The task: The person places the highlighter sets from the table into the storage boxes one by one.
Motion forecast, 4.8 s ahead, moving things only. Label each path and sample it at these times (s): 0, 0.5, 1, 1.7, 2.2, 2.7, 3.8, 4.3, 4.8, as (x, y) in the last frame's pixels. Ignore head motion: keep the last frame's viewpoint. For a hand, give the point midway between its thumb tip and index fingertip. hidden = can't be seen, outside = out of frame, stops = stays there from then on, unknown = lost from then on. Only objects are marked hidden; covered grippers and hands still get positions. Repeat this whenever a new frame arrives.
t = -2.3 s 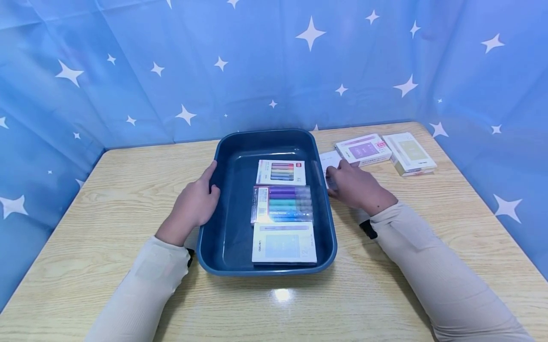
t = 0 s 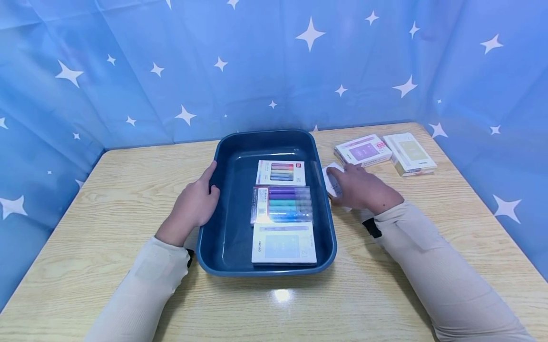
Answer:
white highlighter box with printed text and barcode: (337, 179) (336, 176) (336, 174) (338, 168) (338, 163) (338, 162) (328, 159) (324, 160) (321, 161)
right hand: (336, 185) (335, 179) (336, 177) (340, 168) (340, 163) (342, 162) (334, 161) (329, 164) (326, 166)

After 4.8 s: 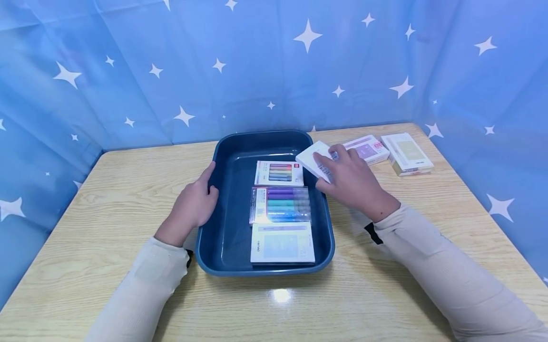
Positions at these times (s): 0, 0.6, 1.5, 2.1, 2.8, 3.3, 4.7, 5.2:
white highlighter box with printed text and barcode: (319, 161) (319, 162) (314, 166) (299, 179) (286, 200) (280, 214) (281, 230) (282, 234)
right hand: (324, 166) (322, 166) (319, 170) (304, 185) (291, 207) (284, 222) (285, 237) (285, 241)

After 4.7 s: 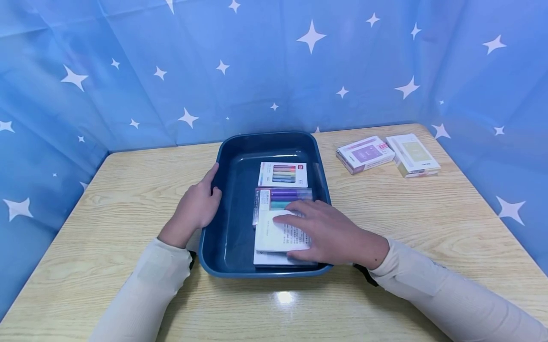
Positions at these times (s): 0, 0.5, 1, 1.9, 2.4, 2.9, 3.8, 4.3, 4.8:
white highlighter box with printed text and barcode: (284, 232) (285, 236) (285, 239) (285, 242) (285, 244) stops
right hand: (288, 239) (288, 244) (288, 248) (288, 250) (287, 251) (288, 252) (288, 240) (295, 227) (301, 218)

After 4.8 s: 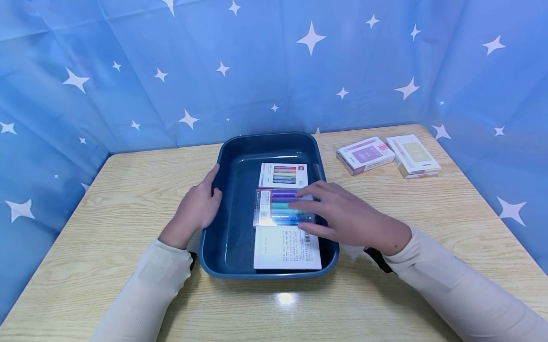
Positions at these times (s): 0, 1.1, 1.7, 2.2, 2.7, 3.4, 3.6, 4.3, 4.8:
right hand: (302, 218) (318, 193) (325, 183) (333, 175) (340, 169) (350, 163) (354, 162) (365, 159) (374, 158)

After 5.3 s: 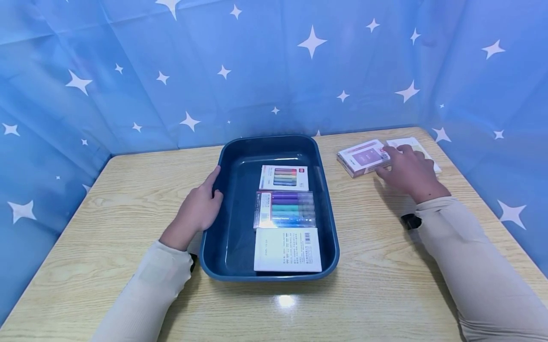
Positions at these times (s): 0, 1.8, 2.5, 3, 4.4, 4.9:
white box of yellow highlighters: (414, 154) (410, 154) (409, 154) (409, 154) (403, 151) (397, 149)
right hand: (388, 158) (407, 164) (412, 163) (410, 163) (407, 155) (403, 149)

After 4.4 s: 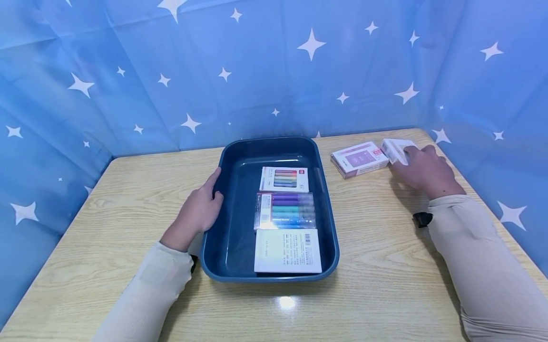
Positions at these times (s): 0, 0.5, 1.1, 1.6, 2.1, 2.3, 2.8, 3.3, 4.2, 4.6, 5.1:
white box of yellow highlighters: (402, 152) (396, 150) (382, 149) (365, 150) (349, 154) (342, 157) (332, 162) (327, 165) (324, 166) stops
right hand: (406, 157) (402, 150) (389, 149) (375, 151) (360, 157) (355, 161) (346, 167) (342, 173) (332, 173) stops

